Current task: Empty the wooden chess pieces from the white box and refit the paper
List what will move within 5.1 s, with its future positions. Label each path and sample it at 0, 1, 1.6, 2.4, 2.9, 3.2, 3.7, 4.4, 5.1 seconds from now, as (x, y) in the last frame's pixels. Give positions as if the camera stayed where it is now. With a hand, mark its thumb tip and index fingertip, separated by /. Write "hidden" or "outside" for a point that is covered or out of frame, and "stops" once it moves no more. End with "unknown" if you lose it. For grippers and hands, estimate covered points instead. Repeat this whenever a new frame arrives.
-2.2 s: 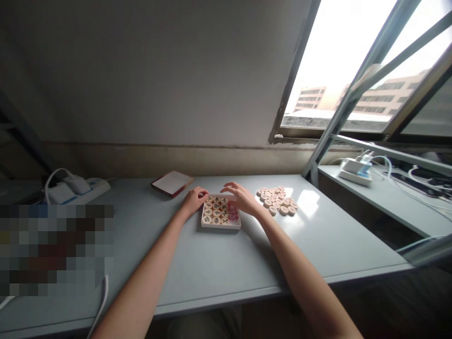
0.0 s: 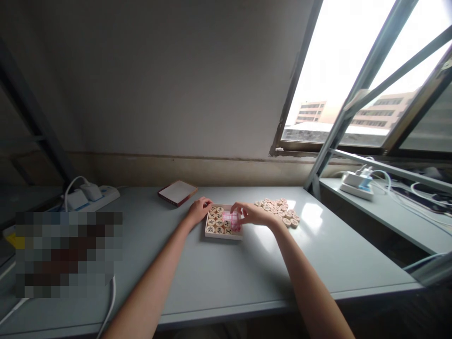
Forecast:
round wooden chess piece: (220, 211) (258, 207) hidden hidden hidden hidden hidden hidden hidden
round wooden chess piece: hidden (219, 212) (219, 212) (219, 212) (225, 216) (252, 203) (250, 207) hidden hidden
round wooden chess piece: hidden hidden hidden hidden hidden (222, 224) (221, 222) (249, 205) (247, 203)
left hand: (211, 205)/(213, 206) (210, 205)/(213, 206) (210, 205)/(213, 206) (211, 204)/(213, 206) (216, 212)/(218, 211) stops
right hand: (240, 221)/(233, 214) (259, 212)/(254, 210) (234, 232)/(230, 227) (233, 222)/(226, 216) (226, 218)/(226, 213) (250, 204)/(249, 199) (228, 224)/(218, 219) (249, 211)/(247, 207) (226, 231)/(221, 225)

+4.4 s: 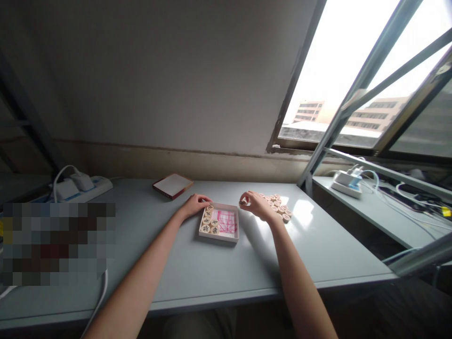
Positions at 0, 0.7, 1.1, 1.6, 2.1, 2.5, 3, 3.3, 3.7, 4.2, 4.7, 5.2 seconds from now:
round wooden chess piece: (213, 224) (216, 222) (254, 198) hidden hidden hidden hidden hidden hidden hidden hidden hidden
round wooden chess piece: (214, 230) (214, 230) (214, 230) (212, 229) (225, 217) (246, 203) hidden hidden hidden hidden hidden hidden
round wooden chess piece: (209, 210) (209, 210) (209, 210) (209, 210) (209, 210) (209, 210) (210, 213) (223, 200) (237, 200) (237, 199) hidden hidden
round wooden chess piece: (206, 222) (206, 222) (206, 222) (206, 222) (206, 222) (206, 222) (206, 222) (206, 222) (206, 222) (206, 222) (206, 222) (231, 204)
right hand: (243, 205)/(242, 202) (220, 224)/(216, 218) (254, 207)/(251, 200) (217, 234)/(211, 227) (227, 223)/(225, 218) (248, 209)/(244, 202) (213, 217)/(209, 212) (222, 203)/(223, 200) (235, 202)/(233, 197) (215, 217)/(214, 212) (228, 211)/(225, 206) (231, 214)/(231, 209)

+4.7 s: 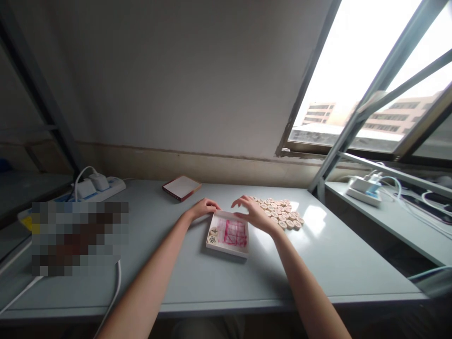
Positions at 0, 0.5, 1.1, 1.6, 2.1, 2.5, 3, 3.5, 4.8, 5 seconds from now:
shallow white box: (227, 234) (226, 235) (225, 236) (226, 234) (225, 236) (226, 235) (225, 235) (220, 230) (210, 212) (210, 212)
folded red-lined paper: (230, 233) (230, 233) (230, 233) (230, 233) (230, 233) (230, 233) (230, 233) (226, 228) (245, 255) (245, 255)
round wooden chess piece: (213, 232) (244, 209) hidden hidden hidden hidden hidden hidden hidden hidden
round wooden chess piece: (212, 240) (212, 240) (212, 240) (212, 240) (220, 231) (259, 214) hidden hidden hidden hidden
left hand: (217, 211)/(221, 212) (216, 211)/(221, 213) (217, 210)/(220, 213) (218, 210)/(221, 213) (217, 211)/(221, 213) (217, 210)/(221, 213) (216, 210)/(220, 213) (215, 205)/(217, 207) (198, 192)/(198, 195) (199, 193)/(200, 197)
right hand: (237, 215)/(234, 210) (241, 218)/(240, 213) (221, 218)/(218, 209) (240, 204)/(240, 197) (219, 236)/(214, 231) (257, 220)/(253, 217) (237, 218)/(235, 215) (235, 229)/(232, 225) (247, 224)/(246, 218) (247, 247)/(243, 235)

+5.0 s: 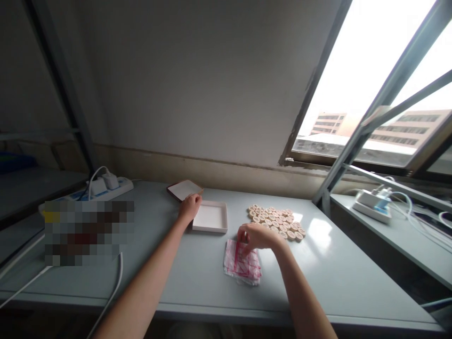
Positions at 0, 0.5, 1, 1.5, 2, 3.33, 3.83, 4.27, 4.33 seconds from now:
shallow white box: (210, 217) (220, 230) (222, 226) (223, 227) (224, 224) stops
folded red-lined paper: (242, 262) (236, 216) (224, 222) (224, 224) stops
left hand: (201, 197)/(201, 201) (223, 203)/(223, 206) (221, 217)/(222, 215) (223, 214)/(223, 212) (222, 217)/(222, 211) (223, 223)/(227, 219) (223, 222)/(228, 217) (223, 222)/(230, 212) (223, 220)/(230, 211)
right hand: (244, 255)/(242, 242) (240, 212)/(240, 213) (234, 224)/(229, 211) (235, 223)/(230, 215) (237, 223)/(234, 217) unknown

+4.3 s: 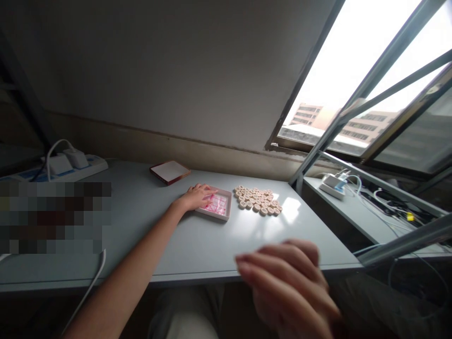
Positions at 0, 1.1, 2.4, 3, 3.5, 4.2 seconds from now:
left hand: (212, 199)/(218, 191) (211, 202)/(216, 196) (205, 185)/(206, 187) (210, 193)/(211, 189) stops
right hand: (251, 270)/(233, 267) (244, 208)/(241, 206) (206, 191)/(208, 187) (240, 192)/(243, 191) (243, 200)/(243, 195) (238, 200)/(238, 194)

